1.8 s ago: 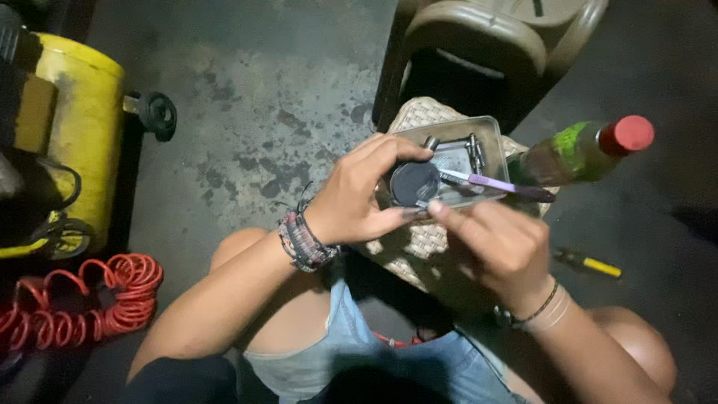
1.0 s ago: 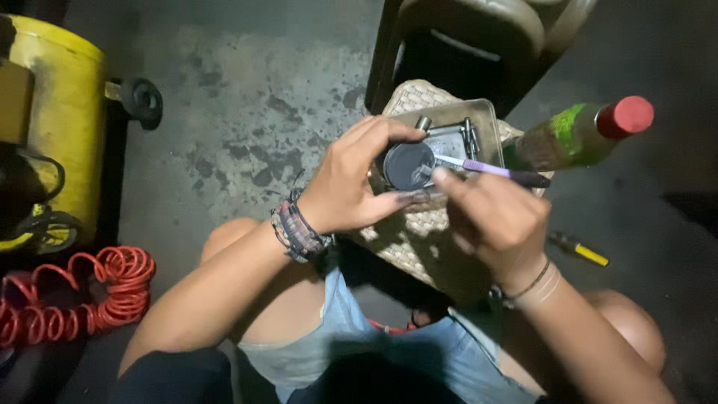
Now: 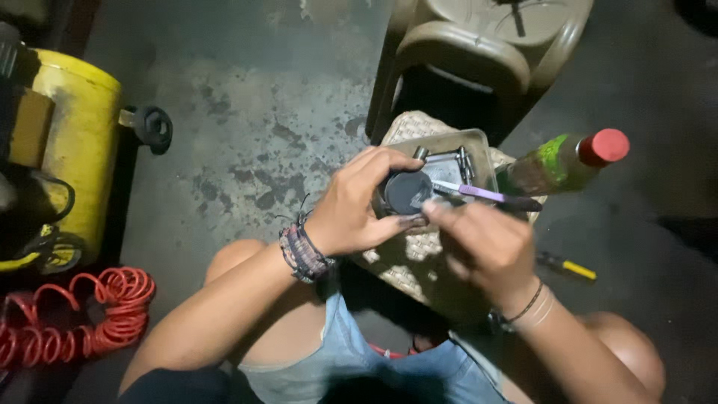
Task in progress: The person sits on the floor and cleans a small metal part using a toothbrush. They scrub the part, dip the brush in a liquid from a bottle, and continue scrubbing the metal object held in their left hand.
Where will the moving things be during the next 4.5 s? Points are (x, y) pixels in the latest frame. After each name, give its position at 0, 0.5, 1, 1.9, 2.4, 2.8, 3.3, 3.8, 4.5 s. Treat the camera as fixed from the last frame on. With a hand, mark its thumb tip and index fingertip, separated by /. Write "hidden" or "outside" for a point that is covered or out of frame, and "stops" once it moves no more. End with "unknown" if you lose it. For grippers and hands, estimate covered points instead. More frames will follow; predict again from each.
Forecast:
dark round metal piston: (407, 191) (405, 190) (405, 192) (405, 195) (402, 199) (404, 201) (406, 207) stops
long yellow-handled screwdriver: (563, 265) (567, 264) (570, 260) (576, 255) (576, 261) (581, 264) (583, 269) (587, 265) (594, 265)
left hand: (425, 218)/(419, 167) (423, 216)/(415, 165) (425, 216)/(414, 167) (418, 221)/(419, 171) (416, 229)/(417, 175) (415, 228)/(419, 177) (413, 232)/(423, 186) (412, 234)/(424, 188) (418, 236)/(428, 189)
right hand: (444, 234)/(431, 207) (447, 224)/(437, 199) (447, 215)/(434, 200) (451, 230)/(445, 196) (448, 245)/(436, 212) (451, 233)/(443, 201) (447, 242)/(431, 222) (440, 245)/(428, 223) (454, 230)/(427, 217)

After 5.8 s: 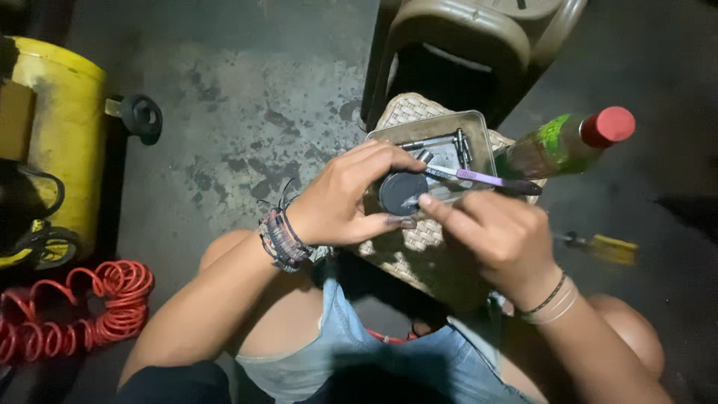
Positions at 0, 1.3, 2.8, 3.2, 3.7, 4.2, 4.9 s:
dark round metal piston: (403, 192) (404, 193) (407, 180) (406, 180) (407, 183) (399, 173) (406, 177)
long yellow-handled screwdriver: (592, 245) (603, 237) (603, 243) (593, 237) (595, 237) (576, 248) (587, 264)
left hand: (410, 219)/(421, 172) (411, 221)/(421, 173) (423, 207)/(415, 153) (425, 205)/(418, 156) (424, 208)/(418, 158) (418, 194)/(403, 145) (430, 198)/(413, 153)
right hand: (445, 216)/(430, 204) (458, 199)/(437, 191) (455, 193)/(439, 183) (450, 200)/(431, 191) (455, 197)/(433, 187) (457, 211)/(434, 192) (459, 204)/(427, 180)

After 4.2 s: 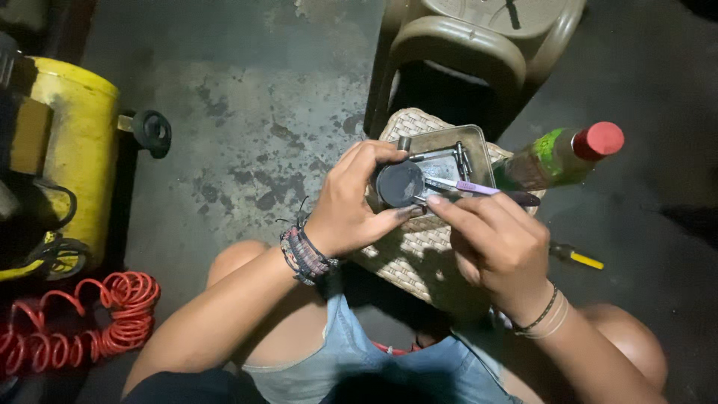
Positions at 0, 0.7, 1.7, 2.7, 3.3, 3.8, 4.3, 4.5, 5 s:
long yellow-handled screwdriver: (572, 255) (584, 271) (584, 278) (577, 281) (582, 284) (578, 284) (575, 281) (573, 279) (569, 283)
left hand: (418, 205)/(403, 158) (429, 208)/(413, 165) (429, 207)/(417, 167) (429, 209)/(417, 166) (431, 203)/(417, 163) (425, 201)/(414, 160) (428, 207)/(417, 164) (430, 205)/(417, 164) (429, 200)/(408, 164)

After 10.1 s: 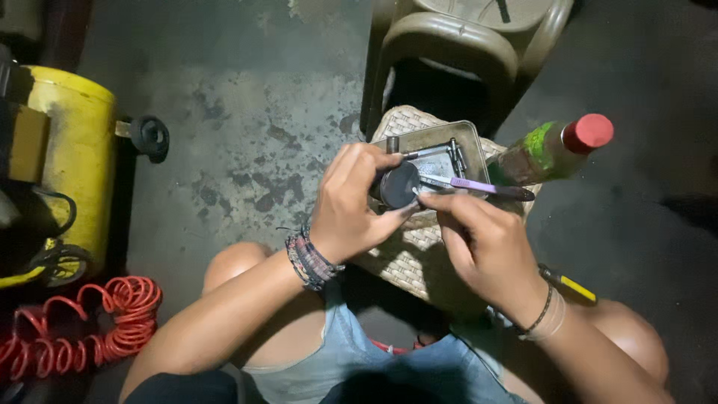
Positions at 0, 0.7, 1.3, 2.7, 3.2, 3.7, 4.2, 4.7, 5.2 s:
left hand: (418, 198)/(397, 164) (424, 203)/(401, 166) (420, 195)/(398, 161) (421, 195)/(397, 160) (422, 200)/(400, 163) (421, 199)/(399, 163) (426, 203)/(403, 164) (429, 210)/(410, 171) (424, 201)/(404, 167)

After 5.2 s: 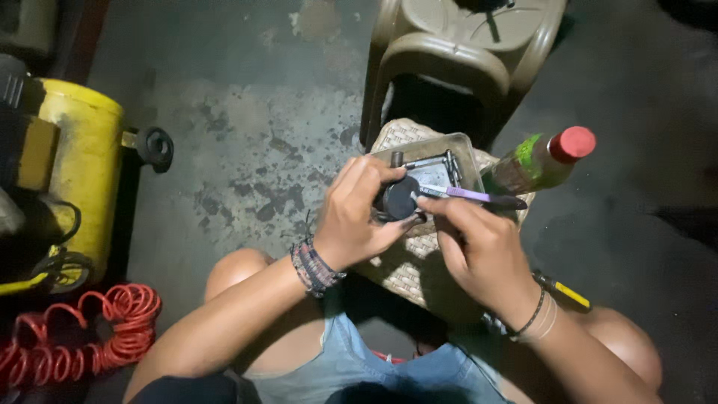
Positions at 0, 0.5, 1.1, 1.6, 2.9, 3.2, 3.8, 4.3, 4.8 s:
dark round metal piston: (401, 198) (399, 195) (403, 203) (402, 200) (396, 199) (392, 194) (381, 183) stops
long yellow-handled screwdriver: (560, 288) (559, 288) (557, 281) (570, 289) (578, 269) (580, 277) (509, 279) (492, 275) (437, 265)
left hand: (421, 209)/(402, 177) (422, 210)/(400, 174) (428, 220)/(409, 179) (424, 219)/(409, 176) (417, 221)/(405, 174) (407, 216)/(400, 169) (394, 206)/(387, 155) (398, 208)/(390, 160) (389, 206)/(386, 162)
right hand: (446, 227)/(422, 209) (447, 222)/(425, 211) (444, 221)/(425, 204) (448, 231)/(427, 211) (449, 232)/(427, 223) (455, 227)/(431, 211) (407, 265)/(392, 264) (398, 263)/(384, 258) (455, 193)/(438, 182)

